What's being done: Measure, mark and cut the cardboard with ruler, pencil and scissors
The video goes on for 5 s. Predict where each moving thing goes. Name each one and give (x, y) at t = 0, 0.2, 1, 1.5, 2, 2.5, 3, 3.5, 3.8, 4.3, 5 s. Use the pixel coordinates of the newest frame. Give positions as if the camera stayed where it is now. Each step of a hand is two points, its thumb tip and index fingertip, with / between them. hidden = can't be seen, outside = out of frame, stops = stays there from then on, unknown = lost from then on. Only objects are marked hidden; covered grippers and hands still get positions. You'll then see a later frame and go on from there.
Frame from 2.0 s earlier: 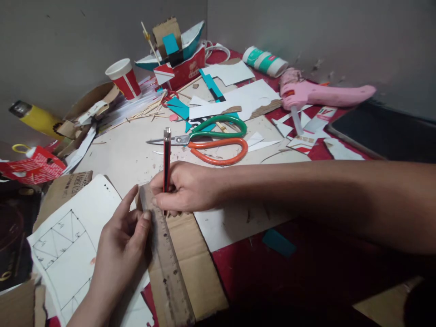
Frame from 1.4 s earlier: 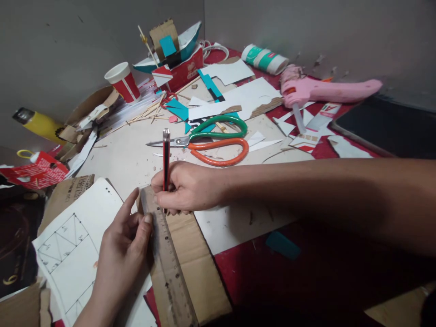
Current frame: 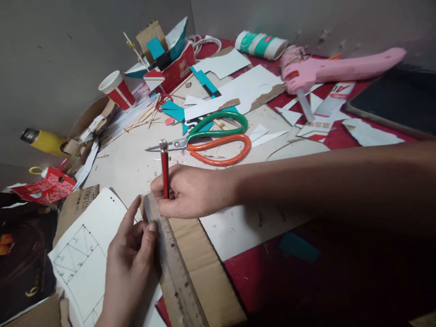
red and black pencil: (166, 177) (166, 177) (172, 159) (173, 156) (171, 161) (169, 174) (168, 180) (167, 186) stops
clear plastic ruler: (174, 266) (173, 266) (173, 264) (173, 260) (173, 257) (176, 264) stops
right hand: (164, 206)/(172, 207) (164, 206)/(173, 206) (160, 191)/(166, 194) (157, 184)/(162, 190) (161, 192)/(168, 194) (166, 205)/(173, 203) (166, 208)/(171, 205) (165, 213)/(172, 214) stops

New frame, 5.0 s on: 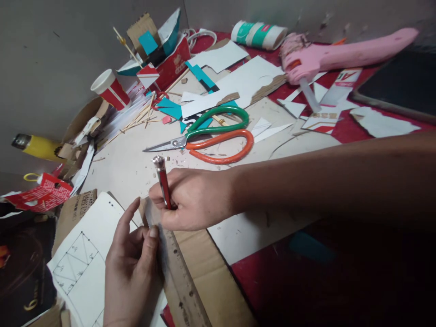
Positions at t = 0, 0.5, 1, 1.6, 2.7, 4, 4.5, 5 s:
red and black pencil: (164, 190) (177, 168) (180, 164) (180, 159) (179, 200) (182, 171) (197, 133) (187, 146)
clear plastic ruler: (180, 275) (156, 275) (154, 271) (153, 271) (158, 279) (108, 279) (141, 239) (147, 242)
left hand: (162, 224)/(141, 201) (139, 234)/(116, 207) (140, 233)/(123, 207) (138, 232)/(122, 208) (141, 233)/(128, 207) (102, 235)/(98, 213) (150, 221)/(162, 210) (162, 256)/(157, 227)
right hand: (167, 219)/(174, 220) (154, 199)/(153, 206) (154, 192)/(146, 194) (154, 187)/(152, 191) (161, 231)/(158, 234) (149, 204)/(150, 207) (145, 145)/(146, 150) (141, 165)/(143, 170)

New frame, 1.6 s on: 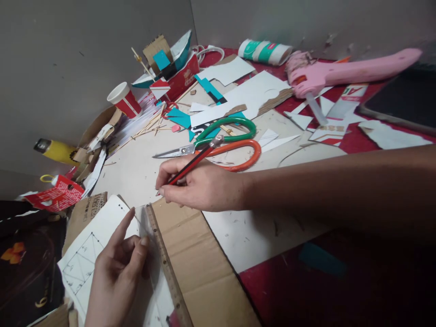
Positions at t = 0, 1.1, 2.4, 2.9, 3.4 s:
red and black pencil: (190, 166) (188, 205) (193, 177) (209, 144) (199, 155)
clear plastic ruler: (160, 274) (166, 283) (118, 279) (151, 241) (156, 245)
left hand: (147, 235)/(132, 210) (150, 236)/(137, 210) (115, 235)/(110, 215) (160, 224)/(172, 214) (170, 260)/(166, 231)
right hand: (165, 192)/(163, 195) (170, 235)/(167, 237) (160, 208)/(161, 210) (160, 152)/(161, 157) (155, 170)/(157, 176)

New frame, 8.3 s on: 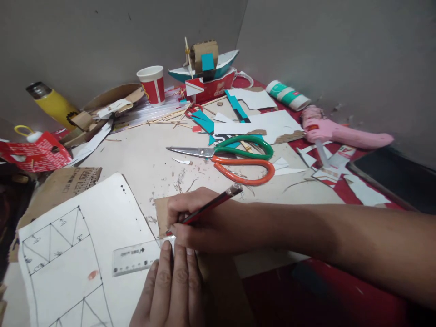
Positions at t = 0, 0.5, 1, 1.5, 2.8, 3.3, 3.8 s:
red and black pencil: (203, 211) (197, 210) (198, 202) (199, 207) (214, 171) (195, 172) (194, 178)
clear plastic ruler: hidden (167, 252) (168, 253) (170, 253) hidden hidden (178, 254)
right hand: (180, 238)/(174, 240) (176, 237)/(175, 238) (190, 228)/(197, 231) (200, 226)/(212, 226) (198, 187)/(202, 201) (185, 216)/(207, 222) (197, 213)/(205, 220)

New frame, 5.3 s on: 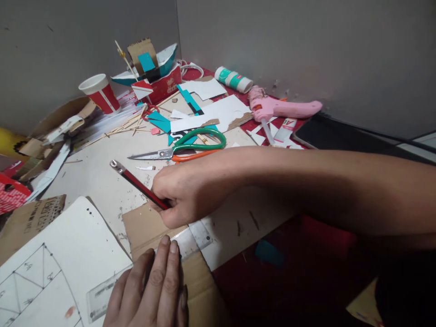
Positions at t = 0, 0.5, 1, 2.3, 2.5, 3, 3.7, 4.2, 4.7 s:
red and black pencil: (144, 190) (141, 187) (138, 175) (179, 187) (246, 243) (261, 253) (223, 222) (210, 220) (216, 206)
clear plastic ruler: (153, 268) (153, 268) (153, 268) (147, 265) (147, 262) (145, 263) stops
left hand: (169, 277)/(176, 245) (168, 276)/(174, 246) (166, 278)/(168, 249) (190, 299)/(175, 255) (190, 297)/(175, 256) (195, 304)/(177, 256) (191, 300)/(178, 255) stops
right hand: (169, 218)/(181, 214) (160, 220)/(170, 216) (157, 215)/(175, 206) (150, 211)/(146, 220) (195, 237)/(173, 226) (201, 239)/(181, 231) (178, 238)/(174, 247) (173, 240)/(175, 248) (186, 227)/(192, 240)

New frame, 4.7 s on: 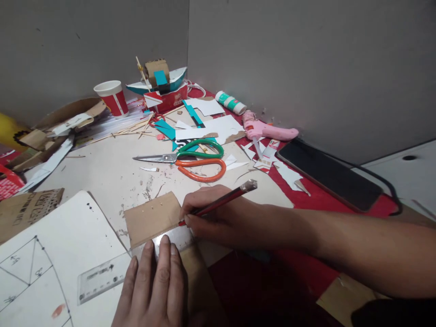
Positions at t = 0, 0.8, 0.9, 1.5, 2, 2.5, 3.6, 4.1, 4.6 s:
red and black pencil: (217, 203) (245, 193) (232, 197) (212, 207) (208, 209) (213, 203) (268, 173) (246, 178) (269, 172)
clear plastic ruler: (140, 260) (145, 259) (145, 259) (147, 271) (137, 279) (107, 297) (107, 216) (148, 212) (152, 198)
left hand: (188, 297)/(176, 252) (175, 276)/(161, 242) (168, 269)/(154, 240) (153, 264)/(140, 263) (138, 284)/(133, 260) (89, 267)/(84, 227) (108, 245)/(102, 222) (130, 232)/(130, 221) (124, 220)/(125, 224)
right hand: (190, 222)/(195, 233) (197, 188)/(194, 203) (195, 194)/(191, 205) (186, 203)/(177, 199) (185, 206)/(174, 204) (182, 203)/(172, 196) (214, 158)/(200, 174) (191, 181)/(189, 174) (201, 163)/(207, 157)

